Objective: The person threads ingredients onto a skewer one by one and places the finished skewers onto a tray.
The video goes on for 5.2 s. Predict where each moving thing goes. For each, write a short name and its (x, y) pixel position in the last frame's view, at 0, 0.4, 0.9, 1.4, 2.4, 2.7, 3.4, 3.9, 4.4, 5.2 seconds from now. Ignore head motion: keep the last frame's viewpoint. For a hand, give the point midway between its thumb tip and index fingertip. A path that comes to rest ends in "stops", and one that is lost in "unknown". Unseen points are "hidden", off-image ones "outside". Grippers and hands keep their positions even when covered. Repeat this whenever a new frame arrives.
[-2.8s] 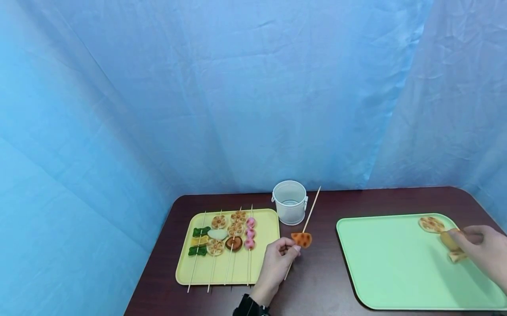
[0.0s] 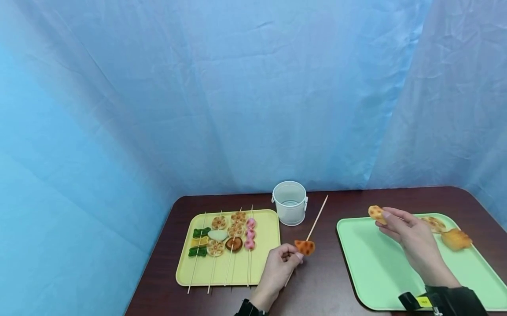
wooden skewer: (315, 224) (325, 229) (328, 234) (328, 233) (323, 232) (322, 232) (329, 219) (328, 219) (326, 218) (322, 219)
reddish-brown lotus root piece: (305, 248) (311, 253) (314, 257) (314, 257) (310, 254) (310, 252) (313, 250) (313, 249) (310, 249) (307, 247)
pale yellow lotus root chunk: (377, 213) (360, 209) (343, 203) (340, 202) (336, 204) (330, 211) (319, 226) (315, 232) (314, 235) (310, 234)
left hand: (304, 255) (308, 262) (311, 265) (311, 265) (307, 261) (308, 259) (310, 257) (311, 257) (308, 257) (304, 255)
right hand: (384, 212) (367, 206) (351, 203) (348, 202) (343, 204) (337, 210) (325, 226) (321, 232) (343, 221) (446, 216)

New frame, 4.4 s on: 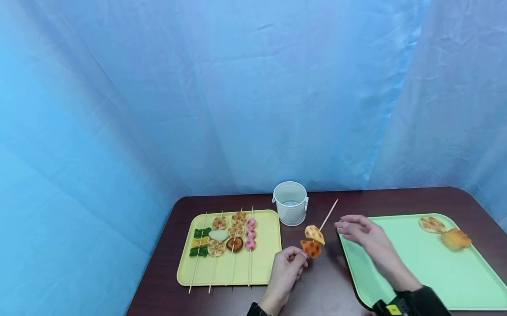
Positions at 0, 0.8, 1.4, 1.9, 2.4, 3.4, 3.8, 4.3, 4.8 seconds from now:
wooden skewer: (326, 218) (322, 218) (322, 218) (322, 217) (323, 219) (326, 221) (331, 226) stops
golden fried nugget: (456, 240) (456, 240) (452, 236) (454, 232) (413, 216) (360, 205) (353, 203) (350, 203) (346, 206)
right hand: (344, 221) (446, 216) (452, 231) (454, 230) (414, 211) (367, 201) (360, 200) (356, 200) (351, 201)

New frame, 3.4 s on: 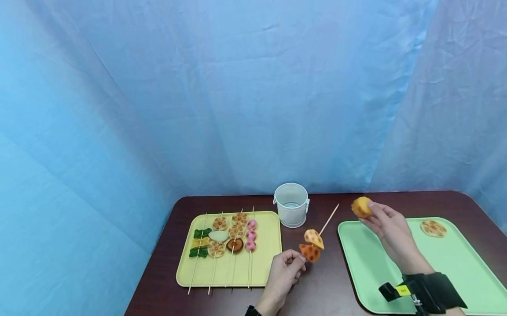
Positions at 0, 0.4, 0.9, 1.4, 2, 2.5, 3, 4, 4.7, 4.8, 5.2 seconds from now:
wooden skewer: (327, 223) (332, 228) (333, 230) (333, 230) (330, 233) (341, 217) (336, 215) (330, 214) stops
golden fried nugget: (362, 207) (355, 205) (352, 206) (348, 209) (336, 221) (331, 229) (327, 229) (321, 227) stops
right hand: (369, 204) (362, 202) (358, 203) (353, 204) (343, 214) (334, 221) (375, 210) (434, 217) (430, 225) (430, 225) (428, 229)

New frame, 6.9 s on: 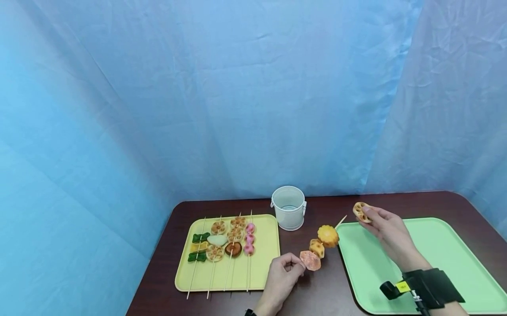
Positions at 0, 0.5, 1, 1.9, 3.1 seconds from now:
wooden skewer: (340, 223) (339, 224) (339, 224) (325, 240) hidden
round lotus root slice: (362, 212) (351, 211) (346, 214) (343, 217) hidden
right hand: (364, 207) (353, 205) (350, 207) (344, 213) unknown

